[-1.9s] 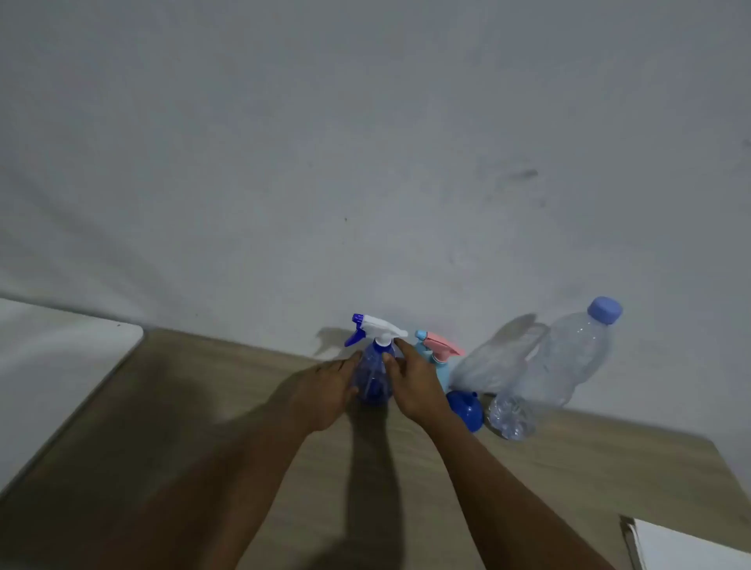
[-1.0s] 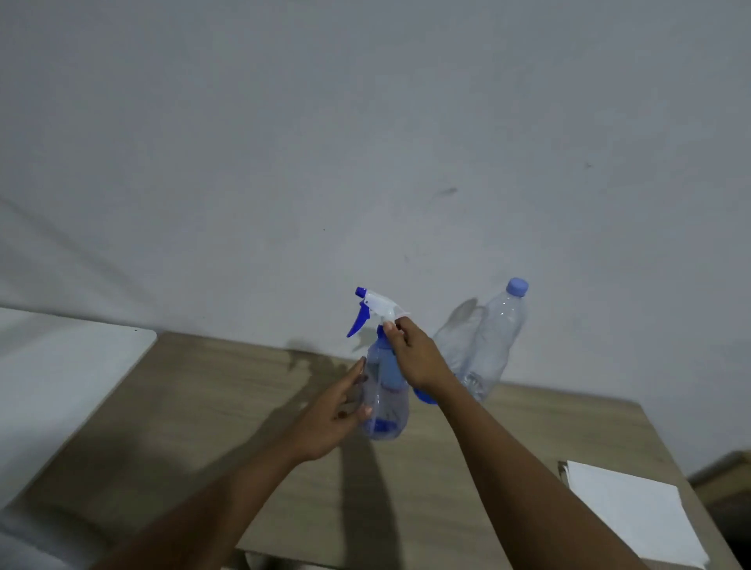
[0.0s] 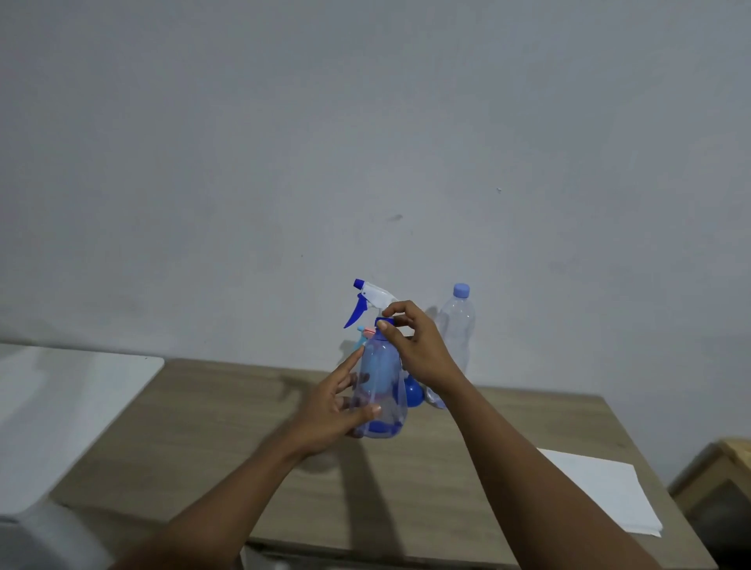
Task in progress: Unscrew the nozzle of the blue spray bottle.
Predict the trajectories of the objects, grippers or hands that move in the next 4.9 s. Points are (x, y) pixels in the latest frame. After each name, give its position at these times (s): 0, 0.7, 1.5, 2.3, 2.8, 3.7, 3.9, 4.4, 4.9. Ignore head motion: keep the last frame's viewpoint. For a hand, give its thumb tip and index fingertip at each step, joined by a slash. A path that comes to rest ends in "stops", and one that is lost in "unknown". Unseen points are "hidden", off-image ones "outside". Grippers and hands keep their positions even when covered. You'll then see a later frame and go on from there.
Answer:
translucent blue spray bottle body: (380, 388) (372, 390) (367, 396) (359, 390) (362, 386) (356, 381) (356, 382) (350, 396) (349, 432)
white and blue trigger spray nozzle: (373, 297) (368, 297) (363, 300) (358, 296) (360, 291) (352, 293) (351, 296) (381, 262) (407, 373)
left hand: (384, 405)/(365, 346) (371, 408)/(356, 348) (366, 413)/(353, 353) (362, 410)/(347, 348) (364, 405)/(348, 344) (360, 404)/(342, 345) (360, 406)/(342, 347) (354, 423)/(344, 370) (355, 460)/(340, 413)
right hand: (382, 320)/(383, 313) (367, 319)/(374, 314) (366, 322)/(370, 310) (368, 319)/(367, 302) (362, 316)/(369, 297) (365, 316)/(361, 294) (359, 320)/(358, 297) (389, 288)/(387, 268) (421, 391)/(410, 372)

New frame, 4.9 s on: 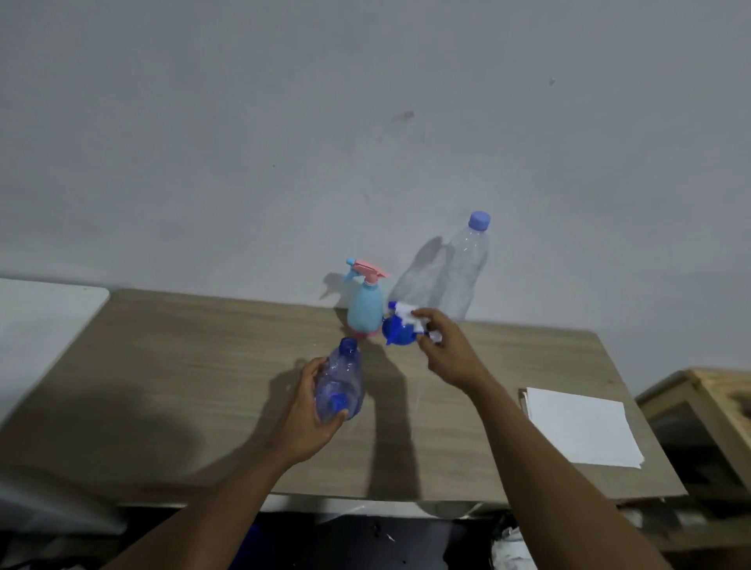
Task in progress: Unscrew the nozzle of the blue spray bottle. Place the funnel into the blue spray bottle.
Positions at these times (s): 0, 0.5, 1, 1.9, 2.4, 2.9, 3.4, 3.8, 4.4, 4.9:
translucent blue spray bottle body: (340, 383) (336, 400) (338, 396) (337, 392) (338, 392) (337, 397) (333, 405) stops
white and blue trigger spray nozzle: (408, 317) (392, 389) (387, 393) stops
blue plastic funnel: (397, 331) (397, 331) (397, 331) (397, 341) (385, 352) (374, 347) (351, 365) (357, 359) (346, 348) (338, 358)
left hand: (348, 413)/(329, 362) (336, 430)/(319, 382) (341, 421)/(320, 376) (344, 409)/(314, 374) (339, 411)/(315, 375) (339, 422)/(313, 379) (333, 429)/(311, 379) (331, 433)/(305, 383) (331, 426)/(314, 385) (324, 428)/(317, 383)
right hand: (424, 338)/(412, 317) (407, 400)/(398, 389) (406, 361)/(413, 355) (383, 351)/(407, 332) (374, 365)/(399, 335) (368, 354)/(382, 334) (370, 347)/(362, 334) (376, 354)/(367, 348) (367, 353)/(361, 342) (351, 360)/(354, 340)

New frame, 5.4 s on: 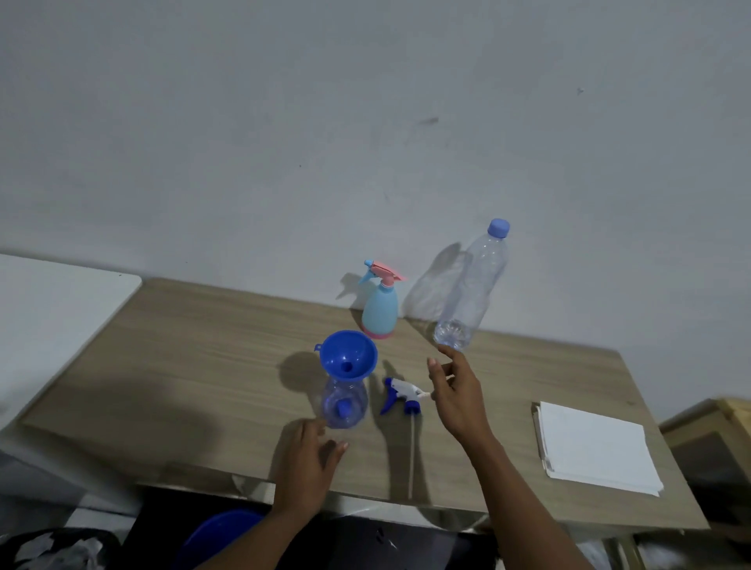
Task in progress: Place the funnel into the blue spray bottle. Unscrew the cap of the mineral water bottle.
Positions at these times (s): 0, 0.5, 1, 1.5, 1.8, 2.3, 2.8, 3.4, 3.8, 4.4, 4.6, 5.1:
clear mineral water bottle: (473, 288) (473, 288) (483, 306) (510, 398) (510, 406) (507, 409) (507, 409) (508, 408) (509, 409) (510, 407) (509, 407) (524, 401)
light blue bottle cap: (499, 228) (499, 228) (517, 250) (558, 339) (555, 350) (590, 353) (605, 360) (601, 356) (601, 354) (599, 354) (606, 343) (462, 445)
left hand: (346, 446)/(332, 429) (467, 296)/(455, 280) (483, 295)/(474, 279) (527, 395)/(508, 368) (538, 387)/(518, 365) (578, 352)/(582, 332) (614, 365)/(566, 354) (574, 357)/(572, 352) (576, 359)/(582, 355) (566, 356)/(573, 343) (577, 344)/(571, 331) (458, 449)/(448, 454)
right hand: (432, 359)/(435, 347) (519, 285)/(513, 275) (518, 320)/(526, 288) (531, 419)/(560, 372) (530, 425)/(556, 368) (530, 417)/(550, 367) (528, 418)/(548, 368) (529, 416)/(548, 366) (532, 417)/(549, 366) (532, 415)/(550, 365) (531, 417)/(551, 367) (544, 416)/(564, 368)

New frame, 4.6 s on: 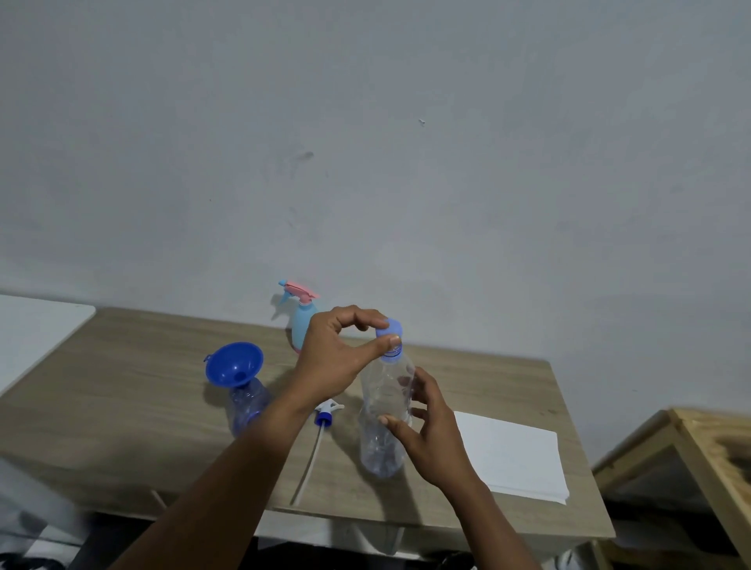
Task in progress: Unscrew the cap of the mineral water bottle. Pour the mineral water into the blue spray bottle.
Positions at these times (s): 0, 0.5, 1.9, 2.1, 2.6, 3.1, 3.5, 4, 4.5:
blue plastic funnel: (233, 364) (233, 364) (221, 365) stops
clear mineral water bottle: (386, 409) (404, 402) (312, 390) (307, 390) (300, 386) (329, 382) (341, 378) (348, 373) (341, 380)
light blue bottle cap: (390, 330) (342, 448) (335, 464) stops
left hand: (393, 337)/(386, 325) (349, 455)/(337, 460) (214, 390)/(218, 342) (212, 395)/(222, 349) (226, 392)/(227, 351) (218, 388)/(222, 348) (224, 389)/(224, 348) stops
right hand: (381, 412)/(408, 365) (401, 413)/(425, 367) (298, 380)/(295, 320) (295, 381)/(286, 320) (286, 379)/(275, 317) (296, 375)/(277, 317) (301, 371)/(278, 318) (304, 368)/(276, 318) (308, 376)/(286, 322)

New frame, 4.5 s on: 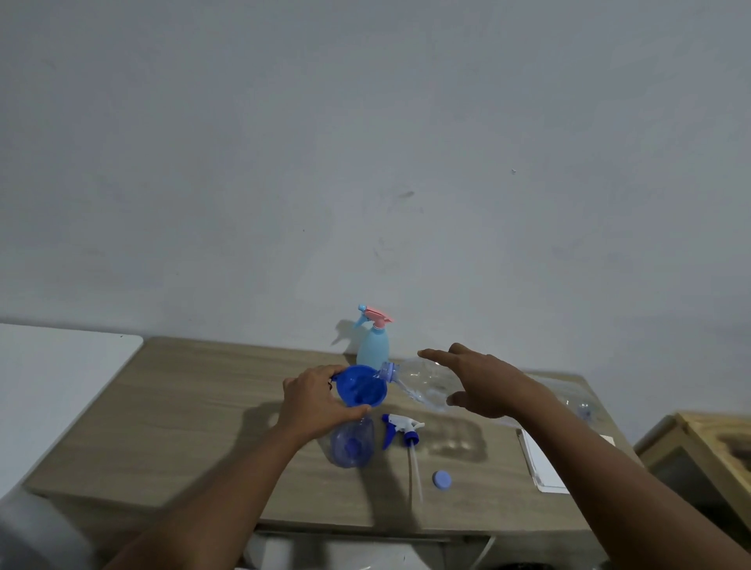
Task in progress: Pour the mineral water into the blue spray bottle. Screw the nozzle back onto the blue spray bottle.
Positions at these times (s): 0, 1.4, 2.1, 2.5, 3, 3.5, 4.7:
translucent blue spray bottle body: (351, 441) (351, 441) (353, 439) (354, 439) (333, 423) stops
white and blue trigger spray nozzle: (402, 425) (402, 425) (402, 425) (402, 425) (402, 425) (402, 425) (406, 389)
blue plastic funnel: (360, 387) (361, 388) (360, 389) (363, 387) (398, 442) (378, 467) (376, 474)
left hand: (372, 408)/(351, 371) (373, 414)/(354, 372) (347, 430)/(340, 405) (355, 426)/(347, 401) (335, 419)/(329, 391) (329, 420)/(324, 393) (338, 434)/(330, 393)
right hand: (446, 391)/(420, 343) (476, 405)/(488, 394) (384, 377)/(381, 389) (388, 385)/(383, 393) (422, 438)/(420, 440) (400, 487)/(397, 487) (411, 397)/(420, 384)

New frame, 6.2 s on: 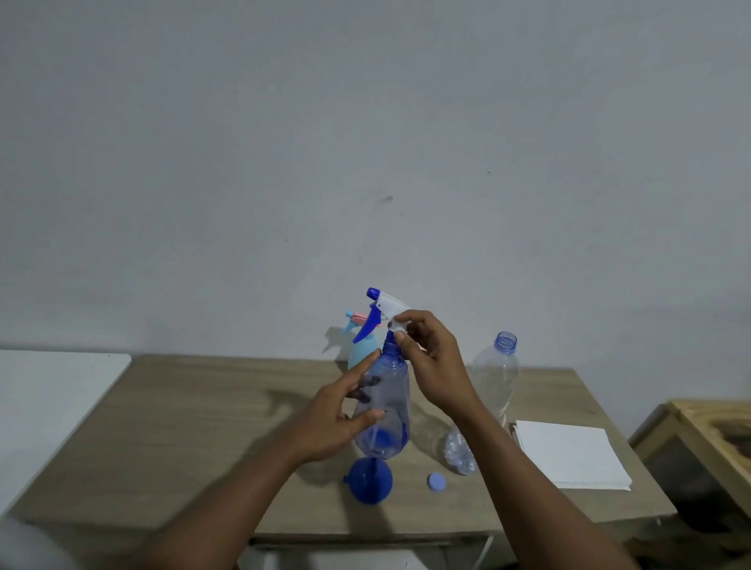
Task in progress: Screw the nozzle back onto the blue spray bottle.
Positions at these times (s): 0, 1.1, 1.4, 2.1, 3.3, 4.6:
translucent blue spray bottle body: (383, 405) (384, 421) (384, 416) (379, 406) (374, 395) (419, 485)
white and blue trigger spray nozzle: (387, 308) (390, 317) (390, 311) (384, 305) (375, 295) (386, 390)
left hand: (382, 410)/(373, 349) (384, 419)/(381, 356) (384, 412)/(382, 349) (378, 404)/(377, 342) (375, 394)/(367, 334) (308, 494)/(284, 452)
right hand: (400, 331)/(397, 319) (398, 349)/(392, 330) (394, 348)/(393, 325) (391, 341)/(389, 318) (389, 328)/(383, 305) (391, 388)/(375, 393)

